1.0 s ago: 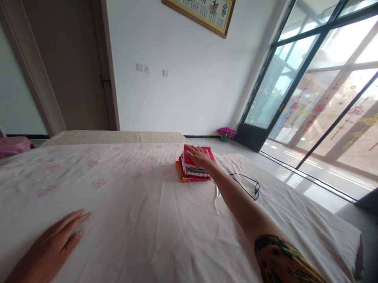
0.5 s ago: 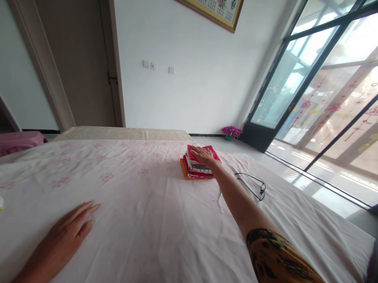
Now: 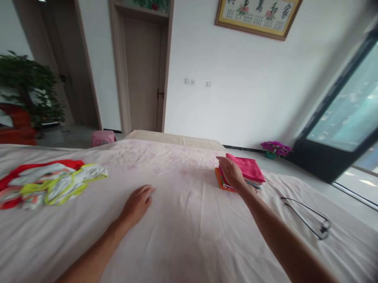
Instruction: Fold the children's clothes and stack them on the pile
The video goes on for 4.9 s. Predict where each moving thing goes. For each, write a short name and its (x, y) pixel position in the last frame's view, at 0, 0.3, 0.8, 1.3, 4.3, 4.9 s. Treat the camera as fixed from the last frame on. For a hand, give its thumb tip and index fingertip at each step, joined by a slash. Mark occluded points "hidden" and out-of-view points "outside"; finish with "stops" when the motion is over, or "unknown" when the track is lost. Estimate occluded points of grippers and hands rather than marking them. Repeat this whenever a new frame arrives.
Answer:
pink-red child's garment: (246, 167) (246, 167) (246, 167) (246, 167) (210, 161) (183, 195)
white patterned garment with yellow trim: (68, 184) (68, 184) (86, 181) (108, 177) hidden (77, 195)
left hand: (149, 197)/(154, 190) (131, 189)/(136, 180) unknown
right hand: (220, 162)/(216, 159) (187, 203)/(185, 192) (189, 206)/(186, 194) (191, 204)/(188, 194) (227, 152)/(225, 154) (188, 212)/(186, 189)

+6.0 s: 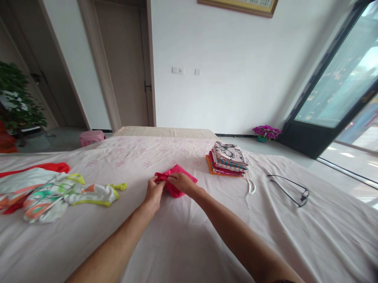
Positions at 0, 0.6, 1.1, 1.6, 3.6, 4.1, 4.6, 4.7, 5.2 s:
pink-red child's garment: (177, 180) (154, 191) (162, 190) (162, 190) (147, 194) (155, 191) stops
left hand: (169, 179)/(162, 174) (125, 189)/(128, 176) (155, 196)/(154, 183) (166, 190)/(159, 182) (111, 186)/(108, 185) (138, 185)/(135, 185) unknown

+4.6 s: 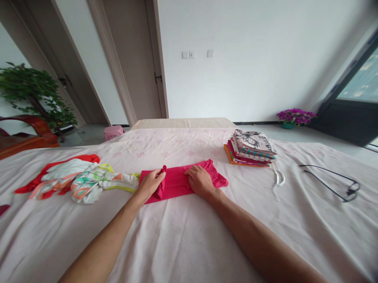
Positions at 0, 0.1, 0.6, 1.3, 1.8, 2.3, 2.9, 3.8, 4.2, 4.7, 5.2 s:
pink-red child's garment: (177, 181) (178, 182) (178, 182) (177, 183) (183, 180) (199, 178) (203, 178) (194, 177) (198, 180) (195, 178) (194, 178)
right hand: (191, 176)/(185, 176) (191, 176)/(185, 176) (191, 176)/(185, 176) (202, 166)/(194, 163) (211, 161)/(204, 156) (217, 161)/(210, 155) (218, 161)/(211, 157) (199, 167)/(201, 164) (191, 166)/(186, 166) (213, 160)/(213, 164) (210, 166)/(211, 167)

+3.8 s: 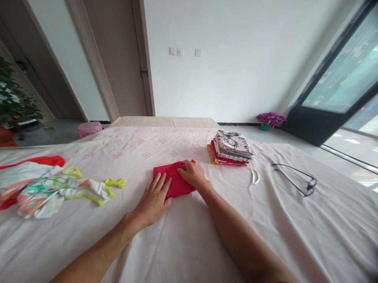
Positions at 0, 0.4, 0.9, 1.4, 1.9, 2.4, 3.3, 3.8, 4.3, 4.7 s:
pink-red child's garment: (174, 178) (177, 182) (175, 180) (174, 180) (173, 180) (167, 181) (162, 182) (161, 182) (168, 182) (174, 181)
left hand: (169, 195)/(171, 179) (174, 168)/(176, 169) (158, 176)/(158, 175) (156, 177)/(158, 175) (156, 177)/(156, 176) (155, 177)/(157, 175) (155, 178)/(156, 176) (156, 178)/(156, 177) (171, 176)/(169, 173) (172, 177)/(175, 170)
right hand: (180, 168)/(182, 165) (171, 168)/(166, 167) (195, 161)/(195, 164) (192, 166)/(192, 168) (189, 169)/(193, 169) (177, 169)/(177, 167) (181, 191)/(180, 185) (183, 188)/(179, 187) (181, 184)/(179, 185) (180, 175)/(181, 176)

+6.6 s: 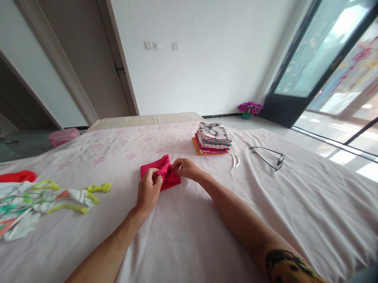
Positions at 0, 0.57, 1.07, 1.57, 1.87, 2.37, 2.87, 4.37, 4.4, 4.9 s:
pink-red child's garment: (161, 174) (160, 175) (158, 176) (158, 175) (159, 174) (159, 176) (160, 176) (158, 178) (158, 177) (195, 130)
left hand: (159, 175)/(159, 172) (146, 191)/(150, 184) (145, 195)/(148, 191) (145, 195)/(150, 190) (147, 195)/(150, 193) (159, 174)/(159, 165) (157, 181)/(152, 168) (127, 182)/(131, 176) stops
right hand: (175, 174)/(172, 171) (172, 165)/(172, 164) (171, 169)/(171, 163) (175, 174)/(173, 174) (181, 172)/(177, 174) (157, 170)/(154, 164) (164, 170)/(164, 160) (164, 166)/(167, 172) (164, 167)/(166, 172) (198, 119)/(198, 122)

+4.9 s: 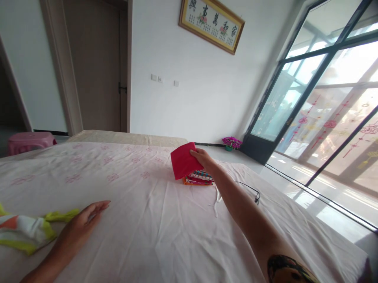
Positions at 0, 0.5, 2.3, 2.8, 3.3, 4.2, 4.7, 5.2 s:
pink-red child's garment: (185, 160) (203, 158) stops
white patterned garment with yellow trim: (21, 230) (21, 230) (21, 230) (21, 230) (21, 230) (21, 230) (20, 223) (20, 216)
right hand: (190, 150)/(189, 153) (207, 154)/(208, 156) (205, 150)/(208, 148) unknown

